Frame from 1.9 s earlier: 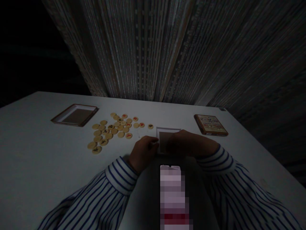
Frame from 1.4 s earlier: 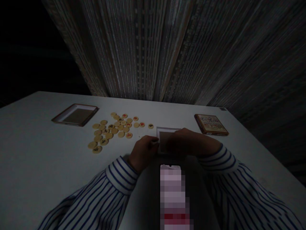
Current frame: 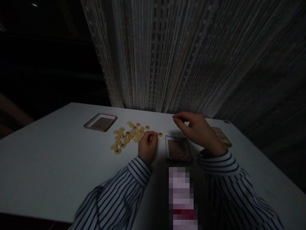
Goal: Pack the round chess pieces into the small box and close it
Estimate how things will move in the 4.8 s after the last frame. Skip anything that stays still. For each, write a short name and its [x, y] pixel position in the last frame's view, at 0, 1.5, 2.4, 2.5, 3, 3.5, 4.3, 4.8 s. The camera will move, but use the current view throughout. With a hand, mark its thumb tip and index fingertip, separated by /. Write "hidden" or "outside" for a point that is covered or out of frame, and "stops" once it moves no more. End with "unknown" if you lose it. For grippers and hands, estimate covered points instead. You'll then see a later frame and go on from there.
round wooden chess piece with black character: [114, 147] [114, 147] [114, 147] [114, 147] [113, 147] [113, 147] [109, 137] [109, 135]
left hand: [157, 134]/[156, 136] [151, 130]/[151, 131] [113, 138]/[115, 138] [113, 142]/[116, 140] [111, 151]/[116, 146] [111, 150]/[116, 146] [109, 139]/[115, 135] [109, 137]/[115, 133]
right hand: [175, 121]/[171, 119] [169, 130]/[165, 129] [154, 135]/[152, 134] [150, 135]/[148, 136] [136, 142]/[135, 145] [131, 144]/[131, 146] [130, 145]/[130, 146] [130, 146]/[131, 148]

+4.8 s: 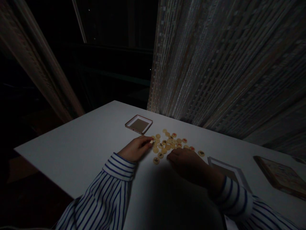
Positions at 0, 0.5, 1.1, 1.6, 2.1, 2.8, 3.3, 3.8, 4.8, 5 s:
round wooden chess piece with black character: [152, 142] [151, 141] [152, 142] [153, 145] [153, 145] [149, 152] [149, 152] hidden hidden hidden
round wooden chess piece with red character: [156, 150] [156, 150] [156, 150] hidden hidden hidden [155, 151] [157, 143] stops
left hand: [152, 144]/[156, 140] [151, 143]/[156, 140] [152, 143]/[153, 142] [154, 146]/[154, 144] [154, 148]/[155, 144] [149, 155]/[151, 150] [150, 157]/[150, 149] [153, 149]/[153, 140] [156, 145]/[157, 141] [157, 145]/[157, 140]
right hand: [172, 161]/[172, 162] [170, 156]/[170, 159] [163, 150]/[161, 149] [157, 146]/[155, 146] [157, 146]/[156, 146] [157, 151]/[156, 151] [156, 152]/[155, 151] [157, 143]/[158, 144] [158, 140]/[158, 141] [158, 141]/[159, 140]

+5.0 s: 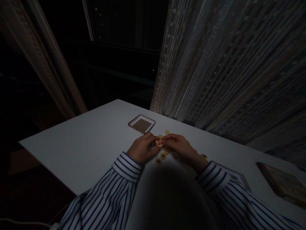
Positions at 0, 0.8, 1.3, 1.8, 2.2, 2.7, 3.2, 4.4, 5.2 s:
round wooden chess piece with red character: [160, 143] [162, 142] [163, 143] [165, 143] [165, 144] [167, 148] [169, 151] [195, 159] [219, 165]
left hand: [160, 146]/[161, 141] [161, 145]/[162, 139] [162, 147]/[164, 140] [165, 147]/[167, 139] [165, 146]/[166, 140] [170, 150]/[169, 143] [175, 155]/[173, 147] [201, 162]/[197, 154] [221, 165]/[220, 160]
right hand: [162, 142]/[162, 141] [165, 144]/[164, 140] [166, 145]/[166, 141] [167, 146]/[166, 142] [173, 149]/[169, 145] [182, 151]/[177, 147] [196, 154]/[190, 149] [238, 173]/[229, 167] [264, 178]/[253, 172]

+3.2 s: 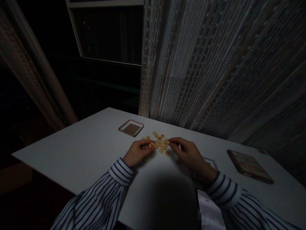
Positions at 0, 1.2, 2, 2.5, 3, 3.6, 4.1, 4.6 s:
round wooden chess piece with red character: [152, 146] [172, 149] [190, 152] [196, 159] [196, 160] [199, 163] [201, 164] [201, 166]
left hand: [156, 148]/[156, 143] [175, 151]/[174, 146] [191, 152]/[192, 148] [199, 157]/[195, 155] [195, 158]/[195, 155] [201, 162]/[198, 160] [202, 164]/[199, 161] [203, 166]/[200, 164]
right hand: [170, 145]/[167, 142] [201, 155]/[197, 153] [219, 157]/[214, 154] [219, 158]/[215, 155] [210, 164]/[206, 160] [203, 168]/[198, 161] [203, 169]/[197, 162] [202, 168]/[195, 165]

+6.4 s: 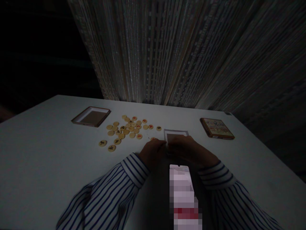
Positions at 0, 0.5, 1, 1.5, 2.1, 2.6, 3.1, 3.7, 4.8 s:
left hand: [163, 146]/[168, 144] [171, 154]/[170, 149] [169, 154]/[171, 147] [169, 156]/[170, 146] [170, 155]/[169, 152] stops

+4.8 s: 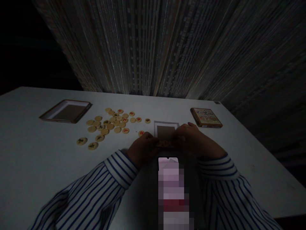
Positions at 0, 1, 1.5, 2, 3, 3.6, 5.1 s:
left hand: [158, 148]/[159, 142] [158, 148]/[160, 142] [158, 149]/[160, 142] [157, 148]/[157, 135] [158, 148]/[158, 136] [153, 138]/[156, 140] [153, 135]/[152, 139]
right hand: [177, 141]/[171, 141] [169, 143]/[167, 144] [168, 142]/[167, 142] [182, 125]/[178, 121] [182, 127]/[179, 124] [172, 127]/[171, 128] [170, 129]/[169, 130]

